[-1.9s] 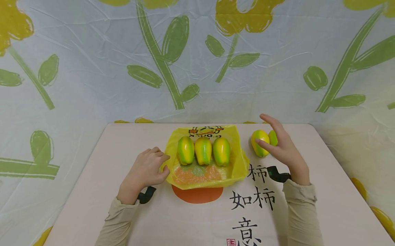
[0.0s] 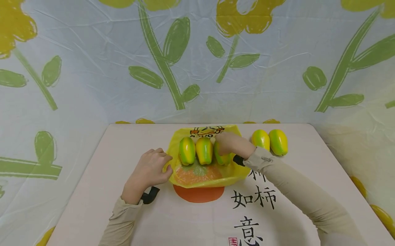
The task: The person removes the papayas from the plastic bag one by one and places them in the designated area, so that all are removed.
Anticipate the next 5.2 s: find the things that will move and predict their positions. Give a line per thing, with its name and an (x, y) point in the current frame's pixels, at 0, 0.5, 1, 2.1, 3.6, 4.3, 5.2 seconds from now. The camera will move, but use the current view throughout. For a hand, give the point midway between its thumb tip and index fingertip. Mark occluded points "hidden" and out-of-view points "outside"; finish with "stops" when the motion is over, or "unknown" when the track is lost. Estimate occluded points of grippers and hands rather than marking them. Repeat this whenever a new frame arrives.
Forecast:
yellow-green papaya: (222, 152) (222, 153) (222, 153) (222, 150) (257, 136) (280, 127) (296, 125)
right hand: (221, 148) (220, 152) (221, 154) (223, 150) (266, 140) (287, 134) (300, 130)

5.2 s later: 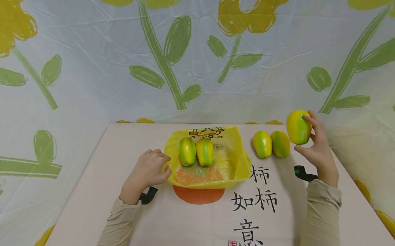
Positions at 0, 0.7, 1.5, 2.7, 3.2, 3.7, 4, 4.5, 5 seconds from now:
yellow-green papaya: (299, 127) (303, 135) (298, 141) stops
right hand: (303, 132) (305, 138) (300, 144) (301, 146) (306, 145) (312, 141) (309, 135) (294, 126) (274, 123)

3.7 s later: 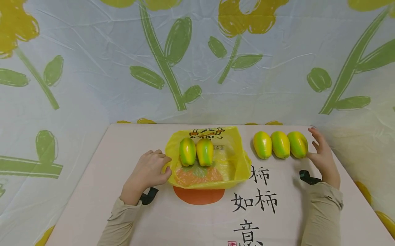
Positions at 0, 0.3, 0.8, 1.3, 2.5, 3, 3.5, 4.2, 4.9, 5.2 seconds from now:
right hand: (312, 141) (309, 135) (294, 127) (274, 124) (217, 134) (207, 138) (203, 146) (203, 160) stops

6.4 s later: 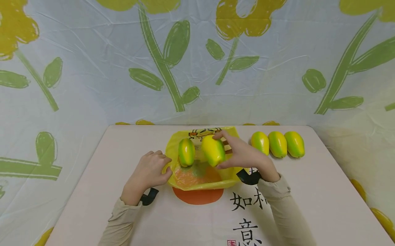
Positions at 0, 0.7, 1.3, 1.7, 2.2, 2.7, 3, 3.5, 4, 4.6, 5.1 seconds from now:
yellow-green papaya: (214, 150) (234, 144) (265, 148) (276, 156) (273, 166) (270, 174) (269, 175) stops
right hand: (216, 153) (241, 146) (273, 152) (284, 160) (280, 168) (276, 175) stops

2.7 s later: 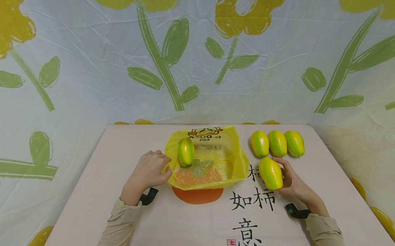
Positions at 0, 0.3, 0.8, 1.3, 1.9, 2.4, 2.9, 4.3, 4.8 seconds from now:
yellow-green papaya: (270, 174) (269, 174) (268, 172) (268, 172) (269, 171) (268, 171) (265, 172) (262, 169) (262, 170)
right hand: (276, 175) (274, 176) (273, 174) (273, 174) (274, 173) (274, 174) (271, 174) (268, 172) (263, 166)

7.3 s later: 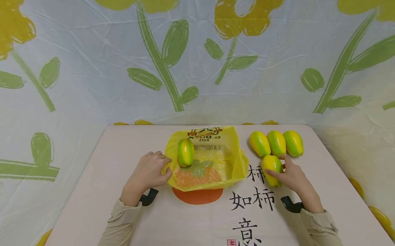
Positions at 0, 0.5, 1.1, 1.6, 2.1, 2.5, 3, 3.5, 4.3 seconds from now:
right hand: (275, 165) (273, 165) (273, 166) (273, 166) (272, 156) (264, 146) (237, 132) (197, 144) (183, 153)

